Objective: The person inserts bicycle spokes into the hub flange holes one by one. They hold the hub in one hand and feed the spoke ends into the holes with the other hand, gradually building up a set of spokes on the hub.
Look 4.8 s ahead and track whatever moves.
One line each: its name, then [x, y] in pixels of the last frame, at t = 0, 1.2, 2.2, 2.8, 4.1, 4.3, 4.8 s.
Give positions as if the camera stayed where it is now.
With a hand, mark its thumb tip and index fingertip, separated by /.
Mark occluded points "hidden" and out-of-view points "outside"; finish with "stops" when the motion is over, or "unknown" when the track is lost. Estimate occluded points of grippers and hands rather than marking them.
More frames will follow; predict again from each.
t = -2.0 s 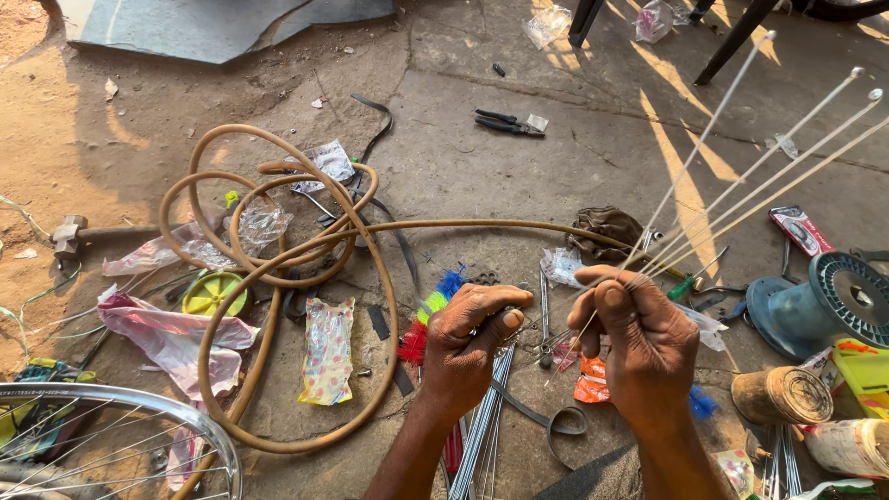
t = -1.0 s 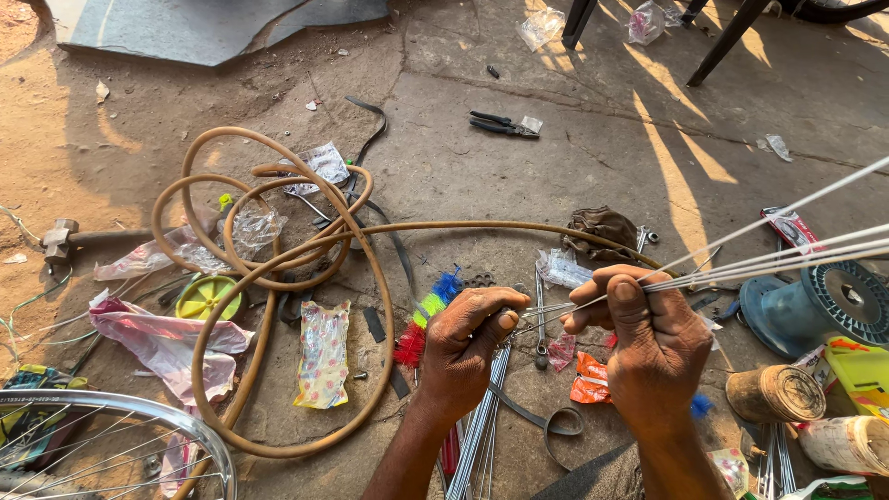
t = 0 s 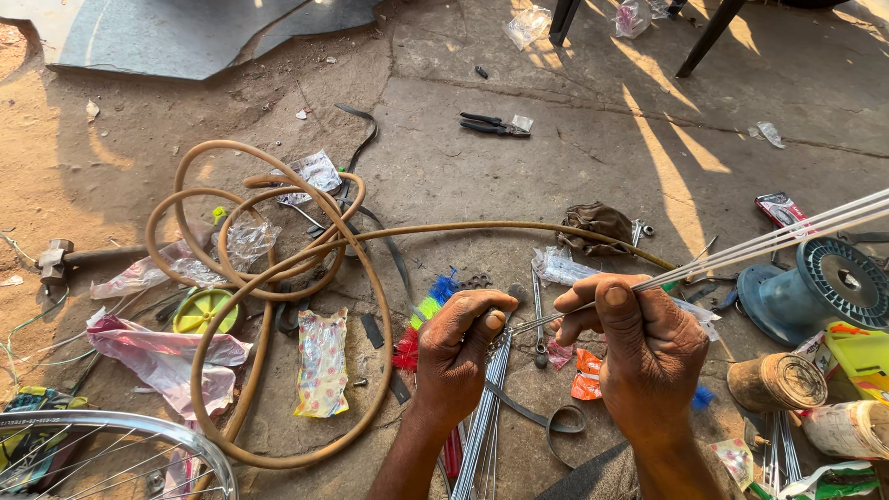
small bunch of steel spokes: [702, 265] [541, 244] [709, 267] [622, 182] hidden hidden hidden
right hand: [611, 290]/[583, 292] [523, 328]/[537, 327] [632, 292]/[605, 285] [552, 283]/[540, 275] [508, 349]/[515, 362] [495, 370]/[508, 380] [524, 339]/[522, 335]

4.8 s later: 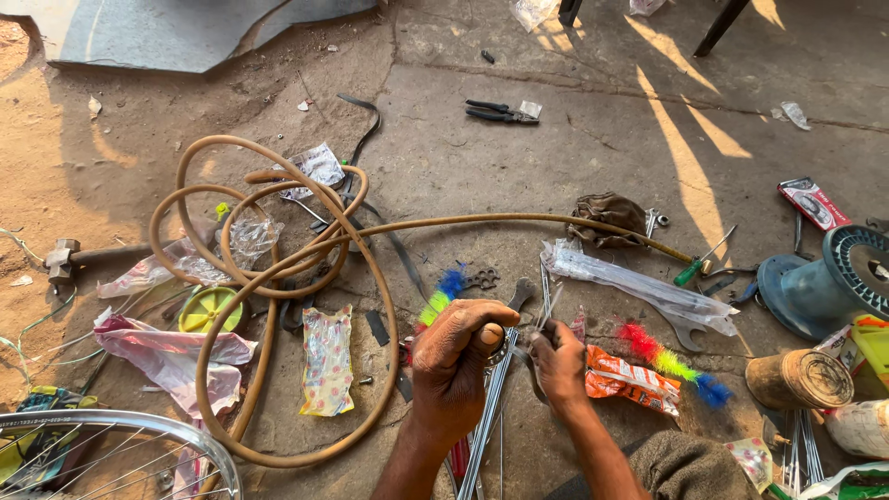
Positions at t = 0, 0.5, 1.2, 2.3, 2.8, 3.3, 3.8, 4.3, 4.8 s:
silver bicycle hub: [495, 351] [499, 349] [502, 342] [499, 343] [499, 342] [500, 343] [498, 345] [484, 342] [466, 345]
small bunch of steel spokes: [545, 312] [545, 340] [726, 335] [614, 213] [706, 233] [669, 182] [625, 156] [626, 292] hidden
left hand: [498, 326]/[508, 313] [507, 329]/[512, 313] [509, 316]/[513, 304] [509, 318]/[512, 306] [501, 317]/[508, 306] [505, 319]/[511, 309] [503, 318]/[509, 308] [484, 322]/[493, 307] [463, 323]/[473, 308]
right hand: [533, 333]/[531, 329] [529, 349]/[527, 352] [654, 341]/[641, 328] [539, 309]/[546, 301] [624, 280]/[604, 275] [583, 265]/[574, 261] [544, 272]/[547, 271] [604, 311]/[592, 308] [514, 425]/[512, 426]

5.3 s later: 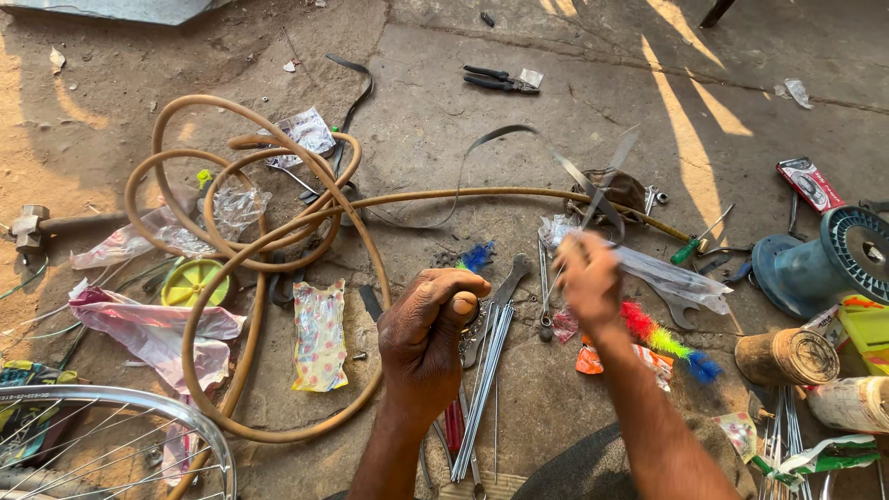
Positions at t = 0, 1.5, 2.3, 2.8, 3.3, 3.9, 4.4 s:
silver bicycle hub: [471, 321] [534, 402] [559, 412] [560, 332] [617, 298] [547, 398] [540, 381]
black rubber rim strip: [528, 146] [503, 173] stops
left hand: [472, 295]/[481, 280] [565, 382]/[570, 367] [620, 394]/[624, 382] [598, 433]/[577, 349] [436, 230]/[430, 248] [612, 240]/[586, 248] [530, 345]/[504, 287]
right hand: [569, 245]/[561, 251] [512, 456]/[496, 331] [538, 429]/[520, 355] [588, 369]/[567, 315] [640, 354]/[620, 275] [537, 306]/[514, 290] [564, 261]/[521, 272]

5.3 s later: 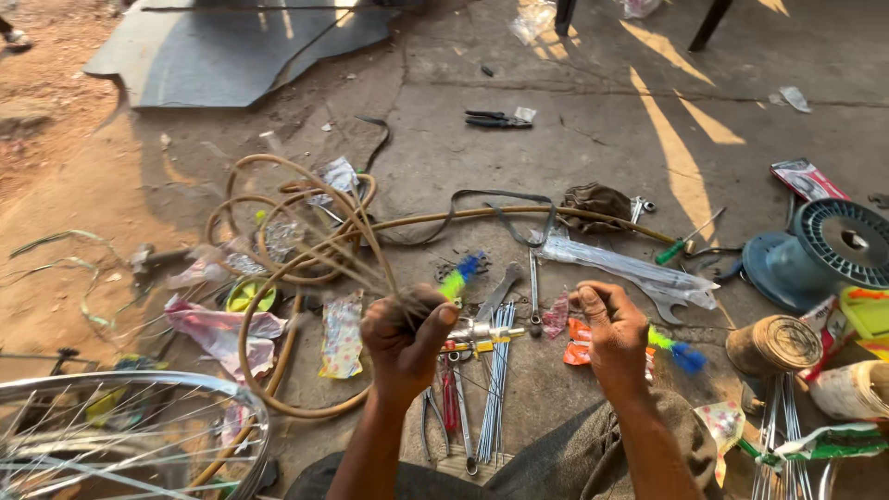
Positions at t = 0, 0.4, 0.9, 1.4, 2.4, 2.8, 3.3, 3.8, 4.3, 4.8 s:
silver bicycle hub: [472, 336] [440, 330] [417, 333] [416, 349] [442, 376] [439, 371] [435, 371] [454, 357] [462, 352] [452, 358]
large bunch of steel spokes: hidden [503, 403] [539, 408] [649, 345] [546, 362] [546, 368] [553, 376] [581, 342] [560, 348] [545, 360]
left hand: [447, 310]/[452, 314] [354, 314]/[377, 317] [311, 307]/[344, 321] [306, 300]/[341, 317] [344, 326]/[380, 345] [341, 323]/[384, 347] [333, 321]/[374, 348] [362, 311]/[395, 331] [382, 296]/[409, 314] [364, 304]/[392, 323]
right hand: [582, 297]/[578, 291] [507, 375]/[523, 381] [541, 374]/[541, 378] [658, 323]/[646, 324] [603, 395]/[600, 365] [609, 402]/[594, 377] [571, 399]/[590, 383] [535, 329]/[527, 317] [508, 341]/[502, 333] [592, 389]/[577, 366]

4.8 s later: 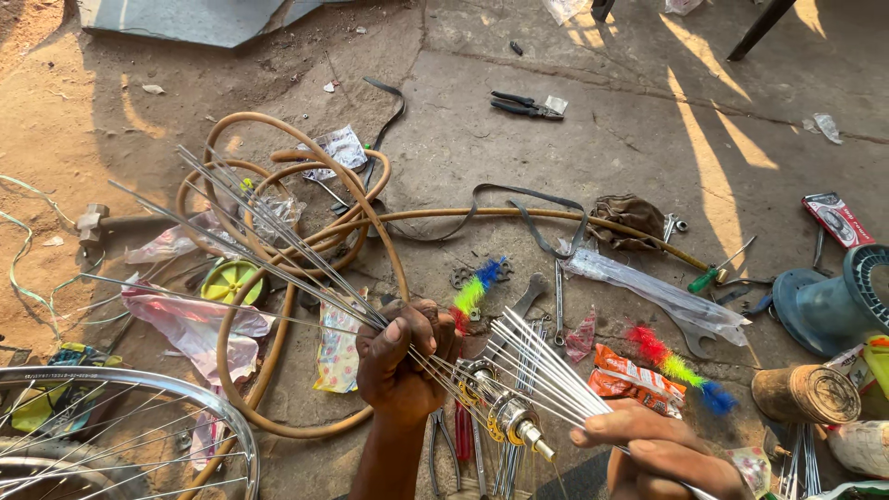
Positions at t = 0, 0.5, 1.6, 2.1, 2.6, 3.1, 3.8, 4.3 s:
silver bicycle hub: [497, 404] [501, 405] [468, 362] [466, 365] [470, 364] [468, 357] [483, 347] [485, 349]
large bunch of steel spokes: [604, 414] [604, 401] [702, 364] [670, 315] [642, 271] [569, 353] [725, 362] [715, 354]
left hand: [394, 327]/[423, 352] [402, 323]/[428, 350] [366, 256]/[401, 280] [367, 256]/[403, 279] [369, 256]/[406, 279] [355, 257]/[395, 278] [327, 281]/[375, 292] [330, 287]/[377, 294]
right hand: [665, 460]/[645, 427] [630, 451]/[619, 415] [643, 371]/[605, 350] [622, 336]/[576, 323] [580, 306]/[554, 303] [587, 357]/[548, 340] [708, 366]/[670, 336] [691, 354]/[655, 330]

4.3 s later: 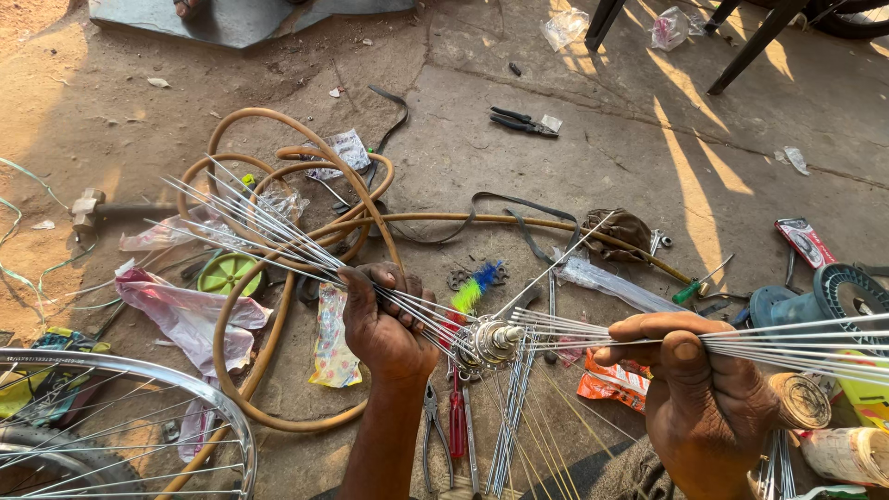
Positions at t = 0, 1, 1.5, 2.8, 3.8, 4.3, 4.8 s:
silver bicycle hub: [486, 343] [486, 346] [488, 345] [491, 343] [487, 325] stops
large bunch of steel spokes: [708, 343] [619, 270] [707, 373] [642, 381] [683, 458] [690, 439] [689, 425]
left hand: [337, 276]/[382, 286] [341, 272]/[388, 286] [347, 278]/[392, 291] [342, 279]/[388, 291] [321, 304]/[373, 308] [312, 312]/[364, 312] [317, 312]/[372, 312]
right hand: [687, 343]/[653, 323] [564, 315]/[548, 295] [709, 374]/[696, 354] [588, 362]/[578, 344] [783, 459]/[749, 422] [684, 440]/[654, 409] [683, 428]/[642, 401]

